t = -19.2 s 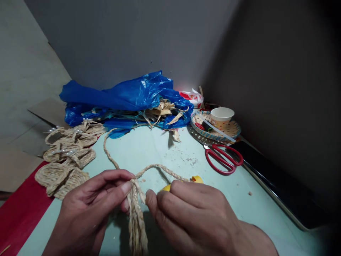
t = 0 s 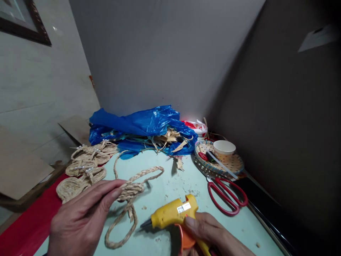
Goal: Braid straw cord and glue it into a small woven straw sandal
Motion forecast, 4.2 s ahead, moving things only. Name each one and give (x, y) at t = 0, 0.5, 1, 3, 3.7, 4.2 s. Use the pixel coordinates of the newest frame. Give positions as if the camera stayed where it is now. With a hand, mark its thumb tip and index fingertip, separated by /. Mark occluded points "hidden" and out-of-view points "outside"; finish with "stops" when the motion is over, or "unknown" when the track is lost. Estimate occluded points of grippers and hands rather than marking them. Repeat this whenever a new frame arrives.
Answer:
coiled straw sandal sole with braided cord: (129, 191) (141, 218) (144, 225) (142, 219) (145, 204) (144, 213)
left hand: (116, 190)/(119, 185) (128, 213)/(134, 207) (128, 219)/(133, 211) (130, 216)/(132, 211) (135, 202)/(141, 194) (141, 211)/(146, 202)

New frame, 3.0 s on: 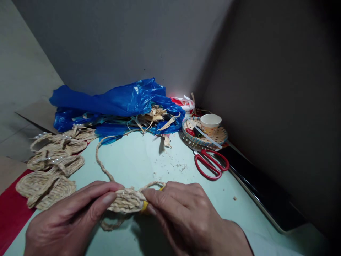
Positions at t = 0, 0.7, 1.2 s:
coiled straw sandal sole with braided cord: (126, 201) (127, 186) (127, 196)
left hand: (113, 200)/(115, 196) (116, 187)/(123, 177) (123, 194)/(128, 184)
right hand: (152, 212)/(146, 213) (142, 189)/(137, 176) (150, 198)/(133, 187)

